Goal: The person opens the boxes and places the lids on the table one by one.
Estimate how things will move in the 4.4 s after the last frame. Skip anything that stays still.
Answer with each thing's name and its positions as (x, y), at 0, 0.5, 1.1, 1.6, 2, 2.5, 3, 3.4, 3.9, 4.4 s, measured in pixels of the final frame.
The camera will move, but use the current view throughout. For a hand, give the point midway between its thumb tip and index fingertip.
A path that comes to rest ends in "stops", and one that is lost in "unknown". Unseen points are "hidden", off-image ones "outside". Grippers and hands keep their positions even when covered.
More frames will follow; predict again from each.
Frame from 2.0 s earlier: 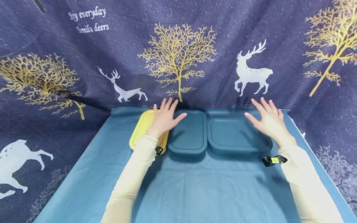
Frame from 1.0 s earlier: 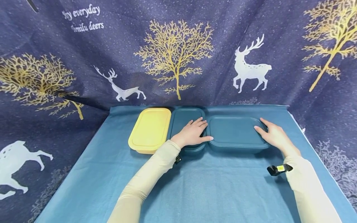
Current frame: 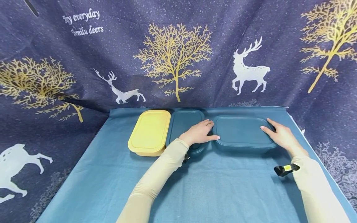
teal plastic lid: (243, 131) (250, 129) stops
teal plastic box base: (243, 149) (249, 146) (251, 146) (251, 145) (250, 145) (250, 145) (250, 145) (250, 146) (250, 145) (247, 145)
left hand: (216, 131) (223, 128) (225, 128) (227, 128) (228, 133) stops
right hand: (265, 122) (271, 120) (273, 119) (273, 119) (273, 119) (274, 119) (273, 119) (264, 121) (251, 128) (241, 138)

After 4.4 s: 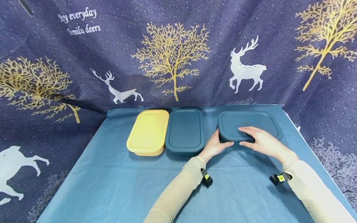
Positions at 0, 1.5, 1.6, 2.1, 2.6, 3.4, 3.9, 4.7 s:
teal plastic lid: (249, 125) (249, 125) (249, 125) (250, 124) (250, 123) (252, 122) (252, 122) (254, 119)
right hand: (239, 136) (239, 136) (239, 136) (240, 134) (240, 132) (241, 130) (245, 131) (247, 128)

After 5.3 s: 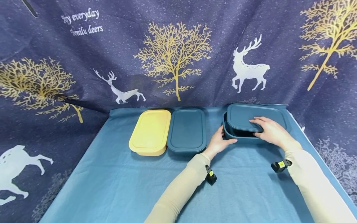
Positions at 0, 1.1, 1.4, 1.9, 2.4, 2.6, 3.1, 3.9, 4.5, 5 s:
teal plastic lid: (257, 119) (256, 118) (256, 118) (257, 116) (257, 115) (257, 114) (257, 113) (257, 109) (258, 109) (265, 106)
teal plastic box base: (251, 136) (251, 134) (251, 134) (251, 133) (252, 132) stops
right hand: (251, 128) (253, 126) (254, 125) (255, 123) (257, 122) (257, 121) (259, 119) (267, 115) (274, 112) (284, 106)

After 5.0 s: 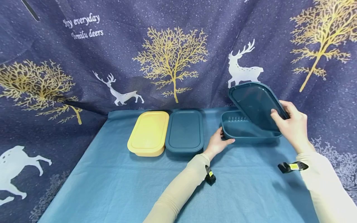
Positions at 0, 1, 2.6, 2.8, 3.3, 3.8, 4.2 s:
teal plastic lid: (259, 107) (268, 113) hidden (272, 157) (271, 164) (272, 167) (271, 169)
teal plastic box base: (250, 131) (234, 128) (250, 116) (251, 117) (252, 122) stops
right hand: (277, 106) (286, 111) unknown

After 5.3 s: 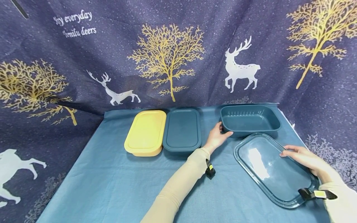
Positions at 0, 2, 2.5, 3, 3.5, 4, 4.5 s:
left hand: (227, 126) (227, 125) (226, 125) (223, 122) (216, 113) (190, 107) (179, 112)
right hand: (283, 151) (286, 157) (285, 160) (286, 150) (269, 129) (245, 118) (229, 116)

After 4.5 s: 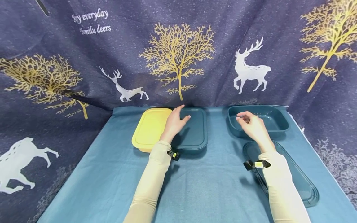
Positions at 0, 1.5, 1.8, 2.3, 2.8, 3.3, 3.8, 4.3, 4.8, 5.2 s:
left hand: (186, 110) (180, 127) (180, 128) (180, 129) (181, 131) (182, 133) (183, 136) (185, 139) (179, 130) (174, 128)
right hand: (237, 116) (209, 130) (205, 132) (205, 132) (207, 132) (208, 131) (210, 129) (211, 127) (214, 129) (215, 131)

